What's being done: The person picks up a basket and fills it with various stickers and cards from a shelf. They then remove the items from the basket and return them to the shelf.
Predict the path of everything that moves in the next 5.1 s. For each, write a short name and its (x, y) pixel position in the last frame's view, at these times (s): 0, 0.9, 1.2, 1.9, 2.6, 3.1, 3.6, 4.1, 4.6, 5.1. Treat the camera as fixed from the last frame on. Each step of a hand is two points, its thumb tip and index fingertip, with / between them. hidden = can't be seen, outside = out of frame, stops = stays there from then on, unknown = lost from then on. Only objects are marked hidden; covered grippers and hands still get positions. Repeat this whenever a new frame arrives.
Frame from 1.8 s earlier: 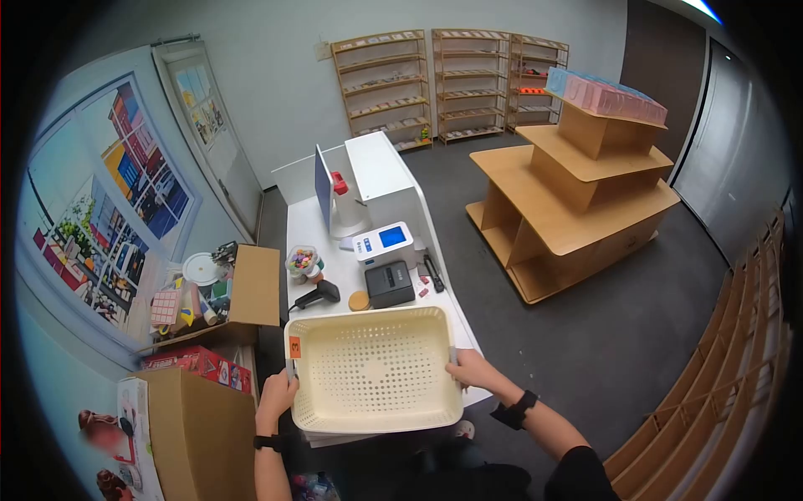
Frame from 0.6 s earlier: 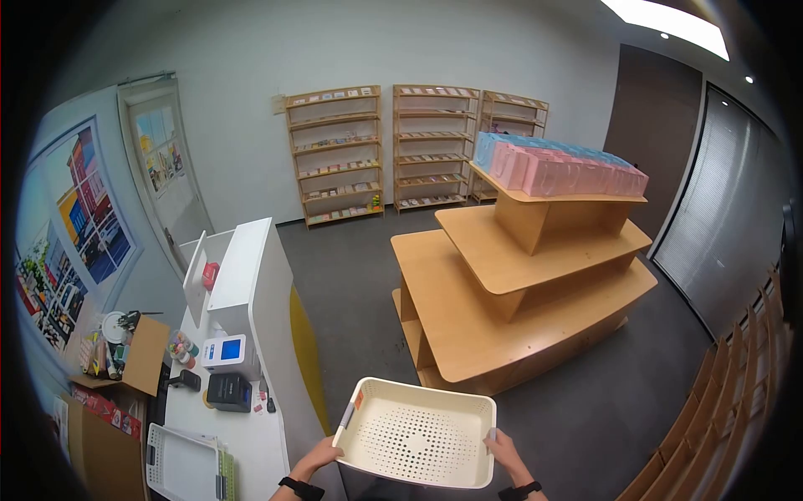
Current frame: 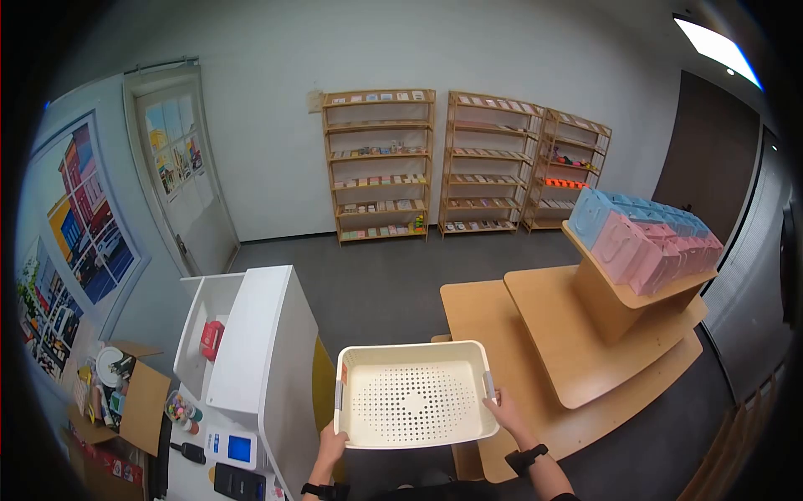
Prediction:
cream perforated plastic basket: (414, 396) (392, 248) (377, 208) (366, 170) (362, 151) (366, 153) stops
purple-bordered white memo pack: hidden (355, 98) (355, 98) (355, 98) (355, 98) (355, 98) (355, 98) (356, 92) (361, 148) hidden
left hand: (345, 436)/(346, 421) (351, 272)/(352, 270) (342, 224)/(343, 224) (344, 180)/(341, 184) (340, 155)/(338, 158) (348, 105)/(348, 102) (356, 100)/(348, 99) (354, 95)/(351, 93) (358, 150)/(355, 151) (345, 144)/(342, 142)
right hand: (483, 401)/(491, 394) (435, 251)/(429, 249) (413, 215)/(409, 212) (395, 174)/(391, 173) (386, 158)/(386, 157) (385, 156)/(387, 154) (389, 155)/(389, 154) stops

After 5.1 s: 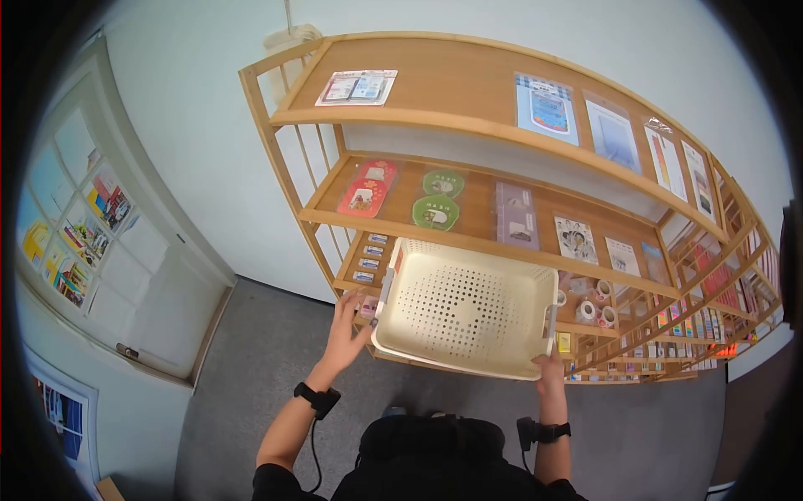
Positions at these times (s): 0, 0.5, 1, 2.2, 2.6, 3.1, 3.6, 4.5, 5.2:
cream perforated plastic basket: (465, 309) (453, 311) (443, 312) (452, 320) (475, 325) (510, 331) (512, 341) (514, 362) (554, 349)
blue checkered memo pack: (546, 108) (546, 108) (546, 108) (389, 337) hidden hidden hidden hidden hidden
blue gradient memo pack: (614, 134) (614, 134) (614, 134) (614, 134) (614, 134) (614, 134) (602, 125) (666, 158) (697, 186)
orange sticky tab pack: (665, 159) (665, 159) (665, 159) (665, 159) (665, 159) (665, 159) (665, 159) (673, 130) (701, 168)
dark multicolor sticky tab pack: (699, 180) (699, 180) (699, 180) (699, 180) (699, 180) (699, 180) (699, 180) (699, 180) (700, 160)
left hand: (374, 324)/(366, 299) (377, 338)/(384, 329) (365, 341)/(371, 331) (373, 331)/(378, 318) (396, 338)/(393, 319) (429, 359)/(427, 330) (434, 376)/(428, 348) (429, 370)/(430, 369) (474, 366)/(470, 351)
right hand: (535, 360)/(540, 335) (528, 350)/(536, 325) (551, 128)/(599, 138) (418, 349)/(407, 340) (409, 374)/(399, 357) (622, 194)/(637, 189) (599, 143)/(629, 144) (662, 170)/(684, 179) (702, 194)/(712, 208)

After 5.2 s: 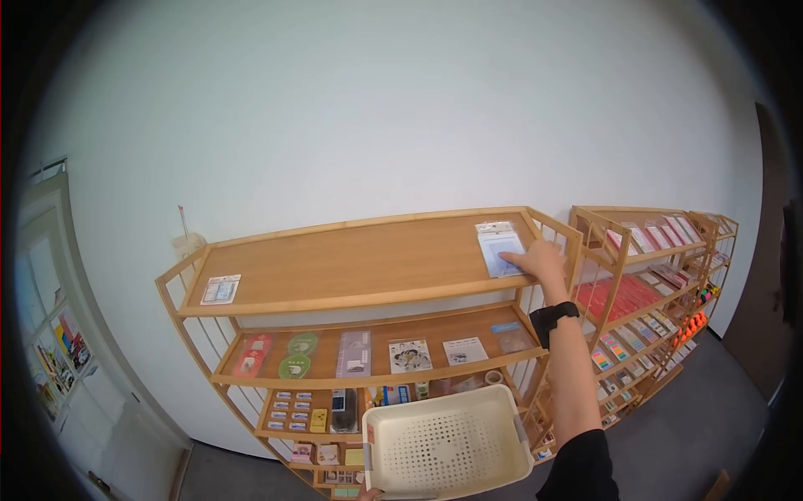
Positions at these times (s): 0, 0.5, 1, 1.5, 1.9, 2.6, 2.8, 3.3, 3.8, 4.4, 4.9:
cream perforated plastic basket: (445, 445) (443, 447) (399, 447) (358, 451) (343, 458) (326, 451) (318, 447) (313, 447) (323, 447) (335, 456) (312, 465)
blue gradient memo pack: (502, 252) (462, 261) (368, 476) (323, 483) (300, 462) (297, 487) (292, 488) (282, 489) hidden hidden hidden
orange sticky tab pack: (498, 234) (449, 231) hidden hidden hidden hidden hidden hidden hidden hidden hidden
dark multicolor sticky tab pack: (496, 228) (442, 217) hidden hidden hidden hidden hidden hidden hidden hidden hidden
left hand: (369, 475)/(369, 466) (388, 494)/(377, 479) (346, 488)/(339, 479) (302, 478)/(301, 469) (287, 478)/(289, 468) (271, 477)/(279, 472) (264, 473)/(271, 465) (259, 476)/(269, 471) (272, 479)/(275, 470) (278, 484)/(287, 483) (258, 492)/(266, 487)
right hand: (501, 258)/(531, 257) (464, 278)/(468, 262) (378, 479)/(375, 472) (309, 471)/(313, 462) (305, 449)/(303, 444) (321, 486)/(319, 482) (316, 486)/(312, 485) (314, 495)/(295, 479) (295, 495)/(286, 487) (209, 375)/(210, 370) (218, 300)/(229, 279)

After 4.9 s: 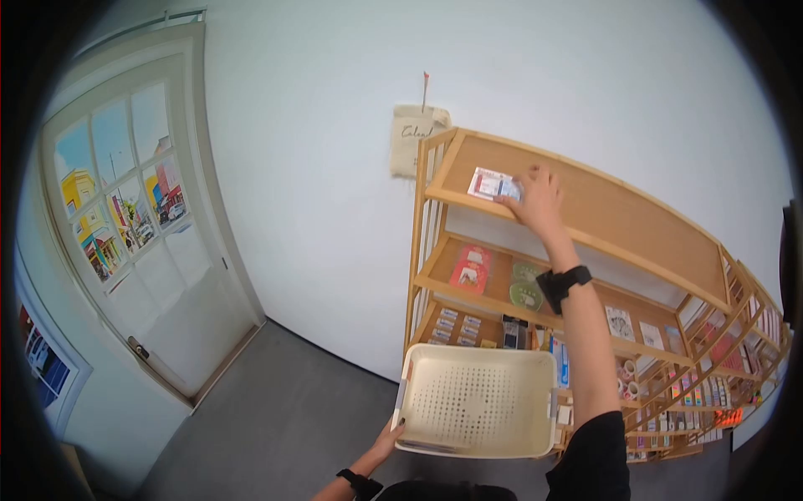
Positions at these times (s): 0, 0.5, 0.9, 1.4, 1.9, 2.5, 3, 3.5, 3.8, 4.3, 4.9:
cream perforated plastic basket: (476, 402) (466, 408) (473, 410) (489, 408) (519, 369) (526, 363) stops
red and blue label pack: (497, 187) (490, 357) (545, 380) stops
red sticker pack: (474, 256) (474, 256) (474, 256) (474, 256) (474, 256) (474, 256) (474, 256) (474, 256) (474, 255) (478, 273) (486, 278)
left hand: (403, 423)/(404, 414) (401, 428)/(401, 421) (411, 430)/(413, 423) (424, 421)/(426, 415) (470, 363)/(467, 368) (464, 349)/(461, 346) (459, 321)/(470, 305) (468, 282)/(456, 261) (469, 288)/(460, 263) (470, 288)/(463, 261) (473, 291)/(473, 259)
right hand: (502, 198)/(523, 182) (511, 376)/(520, 341) (534, 440)/(545, 415) (550, 445)/(550, 433) (575, 392)/(573, 385) (590, 375)/(595, 367) (534, 356)/(533, 345) (507, 287)/(523, 270) (469, 265)/(482, 247) (483, 280)/(492, 267) (487, 268)/(505, 265)

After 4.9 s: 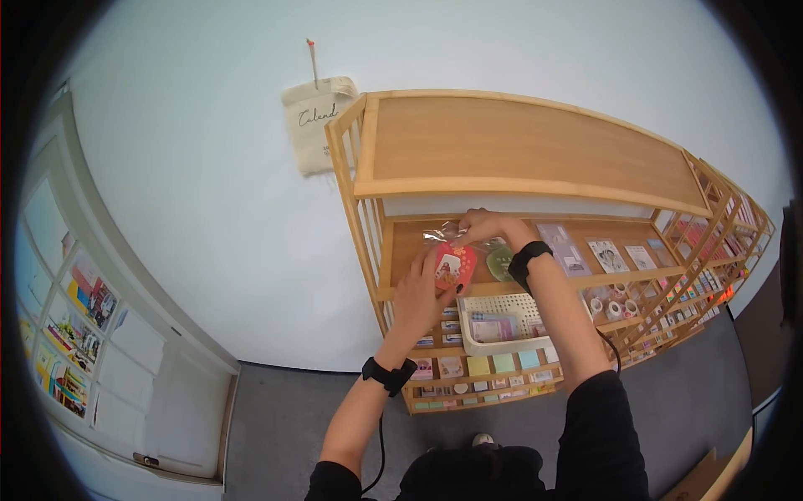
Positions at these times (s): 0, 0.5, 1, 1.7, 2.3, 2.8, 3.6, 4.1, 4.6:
red sticker pack: (452, 269) (470, 268) (530, 287) (581, 330) (583, 346) (573, 336) (573, 358) (561, 379) (590, 365)
red sticker pack: (455, 261) (459, 246) (531, 281) (581, 328) (583, 344) (573, 334) (574, 355) (561, 378) (591, 364)
green round sticker pack: (501, 263) (501, 263) (501, 263) (501, 263) (501, 263) (535, 259) (553, 306) (556, 379) hidden
green round sticker pack: (497, 234) (497, 234) (497, 234) (497, 234) (496, 236) (528, 225) (548, 300) (555, 380) hidden
left hand: (450, 287)/(438, 250) (448, 270)/(436, 233) (525, 304)/(523, 272) (550, 280)/(544, 262) (499, 253)/(470, 242) (525, 237)/(521, 232) (538, 316)/(538, 322) (559, 368)/(556, 367) (572, 275)/(567, 269)
right hand: (454, 250)/(469, 236) (481, 227)/(482, 219) (553, 290)/(550, 274) (595, 329)/(593, 314) (596, 344)/(595, 331) (588, 331)/(586, 316) (588, 350)/(587, 333) (585, 366)/(584, 356) (605, 359)/(608, 352)

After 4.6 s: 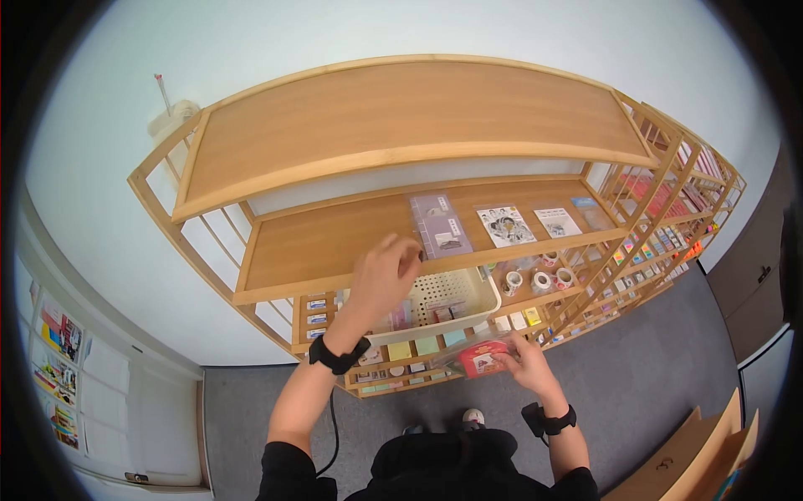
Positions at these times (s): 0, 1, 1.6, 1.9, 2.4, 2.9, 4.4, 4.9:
red sticker pack: (483, 359) (537, 332) (528, 308) (527, 320) (526, 329) (553, 323) (607, 286) (612, 287)
red sticker pack: (483, 359) (537, 332) (528, 308) (527, 320) (526, 329) (553, 323) (607, 286) (612, 287)
lavender sticker packs: (440, 225) (439, 225) (525, 280) (513, 311) (512, 321) (545, 313) hidden hidden
black-and-white illustrated sticker sheet: (506, 225) (506, 225) (506, 225) (506, 225) (506, 225) (506, 225) (567, 219) (574, 205)
small white printed sticker card: (557, 222) (557, 222) (557, 222) (557, 222) (557, 222) (557, 222) hidden (577, 212)
left hand: (420, 261)/(416, 253) (431, 227)/(409, 231) (518, 305)/(511, 313) (518, 324)/(505, 332) (513, 362)/(502, 329) (539, 354)/(538, 316) (571, 220)/(543, 221) (584, 209)/(567, 215)
right hand: (496, 355)/(502, 346) (546, 326)/(544, 317) (535, 302)/(529, 285) (525, 318)/(518, 304) (533, 324)/(537, 305) (550, 333)/(549, 312) (612, 291)/(607, 272) (617, 290)/(613, 271)

